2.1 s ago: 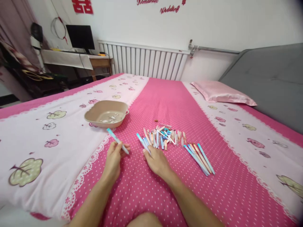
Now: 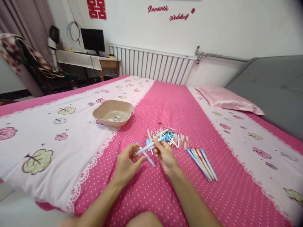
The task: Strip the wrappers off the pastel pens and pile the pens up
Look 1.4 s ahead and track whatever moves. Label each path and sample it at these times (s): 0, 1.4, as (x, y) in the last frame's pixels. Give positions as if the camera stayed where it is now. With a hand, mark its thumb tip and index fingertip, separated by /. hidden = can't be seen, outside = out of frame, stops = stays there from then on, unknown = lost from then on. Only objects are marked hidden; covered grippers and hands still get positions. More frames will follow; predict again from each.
light blue pen: (151, 145) (142, 143)
blue pen cap: (162, 138) (174, 134)
left hand: (145, 155)/(141, 148) (146, 144)/(145, 142)
right hand: (155, 140)/(152, 141) (169, 135)/(170, 143)

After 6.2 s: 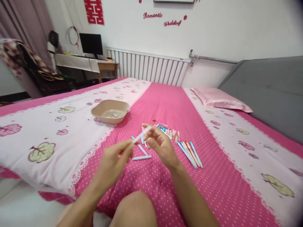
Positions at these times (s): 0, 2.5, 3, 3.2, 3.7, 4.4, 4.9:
light blue pen: (142, 158) (142, 158) (142, 158) (142, 158) (142, 158) (144, 156) (138, 152)
thin white pen refill: (141, 134) (164, 137) (164, 137) (164, 137) (169, 124) hidden hidden
left hand: (132, 145)/(135, 146) (119, 148)/(115, 144) (119, 147)/(116, 143) (120, 146)/(116, 142) (120, 145)/(116, 140) (147, 155)/(140, 154) (138, 153)/(138, 153)

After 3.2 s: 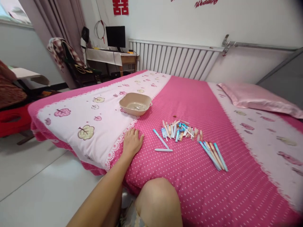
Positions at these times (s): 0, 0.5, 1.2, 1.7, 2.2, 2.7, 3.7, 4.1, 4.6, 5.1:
light blue pen: (164, 150) (164, 150) (166, 146) (161, 142) (161, 138) stops
light blue pen: (161, 139) (161, 139) (161, 139) (160, 134) (162, 128) (166, 130) (166, 132) (165, 131) stops
blue pen cap: (155, 132) (155, 132) (155, 132) (156, 127) (169, 120) (174, 125) stops
thin white pen refill: (187, 131) (193, 120) hidden hidden hidden hidden hidden hidden hidden hidden
left hand: (143, 135)/(139, 131) (143, 133)/(139, 129) (168, 146)/(162, 144) (160, 143)/(160, 143) (159, 138)/(159, 132) (158, 137)/(159, 135) (158, 137)/(158, 138) (159, 135)/(157, 131) (152, 131)/(154, 142) (157, 135)/(156, 133)

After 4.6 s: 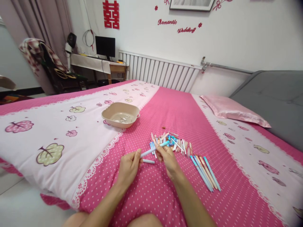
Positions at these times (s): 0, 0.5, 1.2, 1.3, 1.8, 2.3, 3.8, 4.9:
light blue pen: (148, 161) (148, 161) (148, 161) (148, 161) (148, 161) (148, 161) (161, 141) (163, 143)
light blue pen: (154, 149) (153, 148) (148, 152) (148, 153) (147, 144) (146, 146) stops
pair of blue pens: (202, 173) (202, 173) (202, 173) (202, 173) (202, 173) (202, 173) (202, 173) (199, 155)
blue pen cap: (165, 144) (165, 143) (163, 143) (165, 142) (178, 138) hidden hidden hidden
left hand: (140, 151)/(142, 164) (146, 155)/(144, 152) (140, 150)/(141, 164) (141, 151)/(141, 164) (146, 145)/(143, 149) (147, 162)/(145, 154) (143, 158)/(142, 153) (141, 156)/(140, 153)
right hand: (156, 143)/(158, 153) (156, 143)/(158, 152) (162, 140)/(160, 143) (167, 139)/(166, 142) (172, 139)/(170, 140) (165, 145)/(165, 146) (167, 143)/(167, 138) (201, 160)/(199, 159)

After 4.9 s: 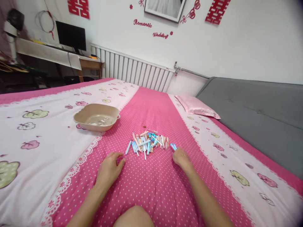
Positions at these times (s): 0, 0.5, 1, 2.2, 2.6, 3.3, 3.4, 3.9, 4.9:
peach pen: hidden (124, 148) (131, 150) (133, 146) stops
pair of blue pens: (174, 148) (130, 149) (144, 146) (146, 146) (146, 147) (146, 147) stops
left hand: (123, 159)/(123, 155) (131, 158)/(129, 157) (129, 158)/(129, 156) (129, 154)/(125, 151) (123, 150)/(125, 163) (123, 150)/(126, 163) (123, 150)/(126, 159) (124, 151)/(126, 161) (127, 154)/(124, 152)
right hand: (176, 152)/(175, 152) (126, 145)/(128, 144) (136, 140)/(139, 141) (139, 139)/(140, 139) (139, 140)/(139, 140) (139, 140)/(138, 140) (139, 140)/(138, 140) (138, 140)/(137, 140) (136, 141)/(136, 141)

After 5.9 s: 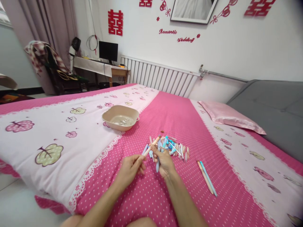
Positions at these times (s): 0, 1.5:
left hand: (145, 157)/(146, 163) (140, 151)/(141, 162)
right hand: (151, 146)/(153, 147) (159, 141)/(158, 140)

